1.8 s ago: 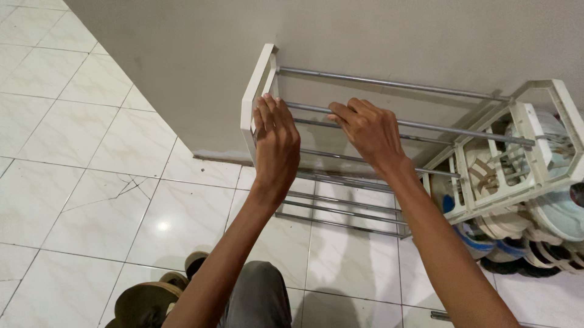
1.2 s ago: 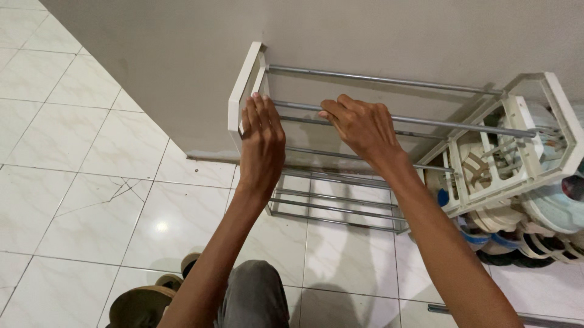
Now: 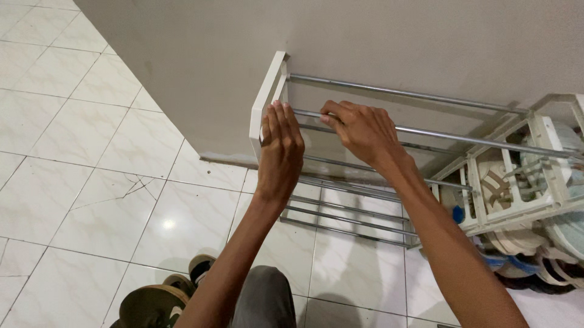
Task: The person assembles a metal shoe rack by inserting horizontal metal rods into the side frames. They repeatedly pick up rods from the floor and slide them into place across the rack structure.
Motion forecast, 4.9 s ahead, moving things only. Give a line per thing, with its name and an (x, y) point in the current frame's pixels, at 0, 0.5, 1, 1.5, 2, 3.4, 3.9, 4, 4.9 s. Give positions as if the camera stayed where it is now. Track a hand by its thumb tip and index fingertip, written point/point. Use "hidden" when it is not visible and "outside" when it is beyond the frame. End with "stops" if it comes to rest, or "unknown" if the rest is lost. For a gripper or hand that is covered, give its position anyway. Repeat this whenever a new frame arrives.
silver metal rod: (429, 133) (419, 134) (427, 134) (423, 136) (428, 132) (431, 135) (427, 139) (425, 139) (450, 137)
right hand: (322, 117)/(325, 119) (309, 123)/(310, 112) (313, 120)/(315, 119) (304, 123)/(303, 109) (309, 122)/(305, 115) (305, 121)/(301, 115) (309, 131)/(312, 114) (316, 135)/(317, 116) (366, 124)/(369, 118)

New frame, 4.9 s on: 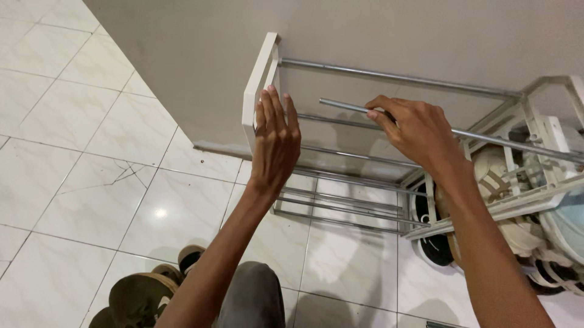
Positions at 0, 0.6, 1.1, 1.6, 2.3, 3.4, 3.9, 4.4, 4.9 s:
silver metal rod: (454, 131) (426, 134) (394, 148) (390, 203) (496, 288) (515, 318) (515, 321) (519, 324) (520, 323)
left hand: (284, 124)/(283, 95) (305, 136)/(302, 115) (282, 157)/(290, 143) (297, 184)/(304, 174) (391, 262)/(409, 257) (446, 307)/(451, 304) (449, 311)/(458, 309) (451, 320)/(456, 310) (446, 315)/(454, 306)
right hand: (369, 116)/(371, 111) (323, 132)/(325, 127) (349, 152)/(356, 142) (367, 205)/(367, 193) (480, 291)/(478, 280) (495, 317)/(495, 315) (501, 321)/(500, 317) (497, 322)/(500, 319) (485, 317)/(487, 315)

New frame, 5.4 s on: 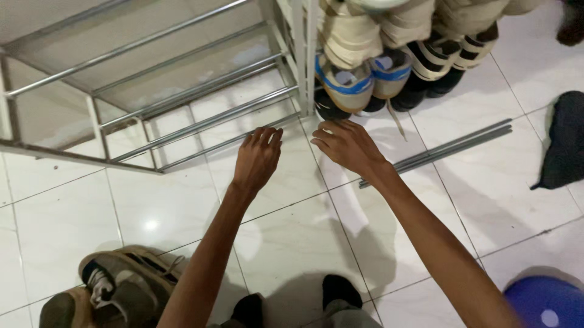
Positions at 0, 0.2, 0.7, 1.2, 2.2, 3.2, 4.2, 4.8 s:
white plastic rack side frame: (55, 123) (55, 123) (55, 123) (55, 123) (26, 89) (10, 110) (2, 114) (4, 118)
left hand: (279, 144)/(279, 131) (231, 129)/(230, 114) (104, 92)/(94, 74) (69, 72)/(48, 40) (36, 77)/(13, 58) (10, 76)/outside outside outside
right hand: (315, 143)/(318, 137) (266, 127)/(271, 120) (156, 105)/(166, 98) (110, 71)/(118, 68) (141, 81)/(120, 81) outside outside outside

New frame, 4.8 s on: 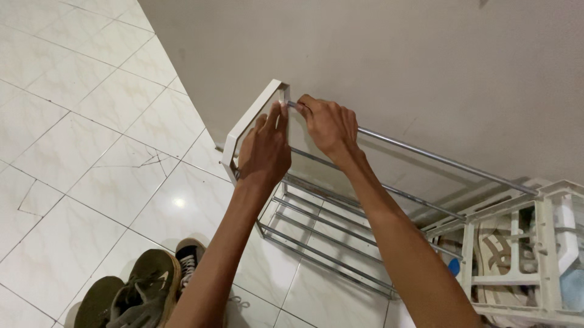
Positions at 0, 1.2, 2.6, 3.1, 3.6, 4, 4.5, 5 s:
silver metal rod: (412, 149) (412, 157) (394, 156) (389, 152) stops
white plastic rack side frame: (258, 159) (259, 158) (271, 156) stops
left hand: (279, 141)/(281, 103) (269, 145)/(280, 103) (465, 201)/(485, 182) (492, 194)/(500, 189) (489, 191)/(494, 186) (505, 197)/(527, 192) (503, 194)/(538, 194) (501, 198)/(538, 200)
right hand: (296, 106)/(302, 108) (285, 119)/(296, 118) (504, 223)/(529, 206) (500, 236)/(546, 213) (494, 241)/(541, 215) (507, 244)/(543, 217) (510, 242)/(551, 218) (511, 246)/(550, 220)

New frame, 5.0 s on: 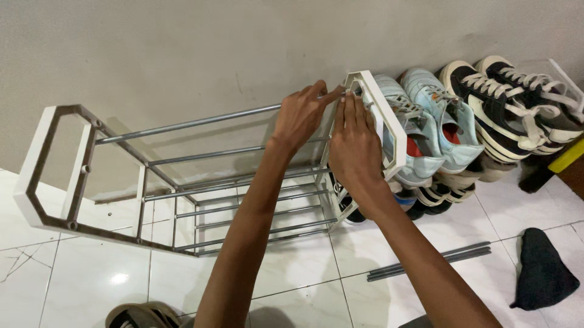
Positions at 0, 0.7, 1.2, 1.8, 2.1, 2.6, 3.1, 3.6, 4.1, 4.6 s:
silver metal rod: (223, 117) (221, 125) (217, 128) (228, 141) (221, 154) (210, 170) (320, 234) (422, 259) (422, 254) (434, 254)
left hand: (320, 103)/(340, 89) (327, 101)/(339, 88) (318, 90)/(336, 78) (322, 105)/(321, 99) (321, 113)/(320, 107) (325, 184)/(318, 175) (347, 236)/(353, 227) (422, 262)/(425, 252) (404, 258)/(403, 252) (387, 261)/(392, 255)
right hand: (339, 137)/(346, 100) (336, 136)/(347, 98) (329, 137)/(349, 95) (327, 134)/(346, 90) (328, 132)/(343, 92) (341, 193)/(332, 180) (442, 232)/(439, 224) (451, 261)/(443, 252) (429, 255)/(425, 246) (432, 253)/(431, 249)

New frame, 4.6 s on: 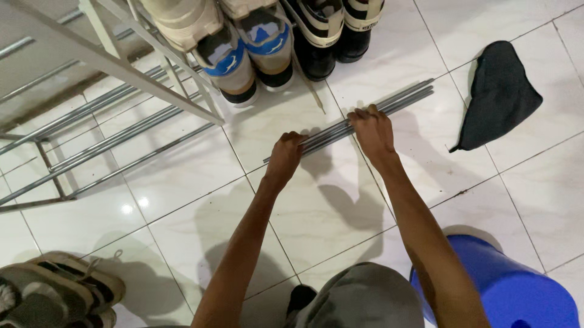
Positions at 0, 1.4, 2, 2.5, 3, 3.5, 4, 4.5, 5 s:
silver metal rod: (32, 38) (32, 38) (32, 38) (32, 38) (32, 38) (58, 54) (38, 64) (54, 62) (58, 65)
white plastic rack side frame: (27, 173) (27, 173) (27, 173) (27, 173) outside outside outside outside outside
left hand: (302, 145)/(307, 137) (291, 139)/(293, 128) (227, 125)/(229, 114) (14, 123)/(7, 115) outside outside outside outside outside
right hand: (353, 122)/(352, 116) (332, 121)/(329, 112) (243, 122)/(235, 111) (81, 124)/(73, 116) outside outside outside outside outside

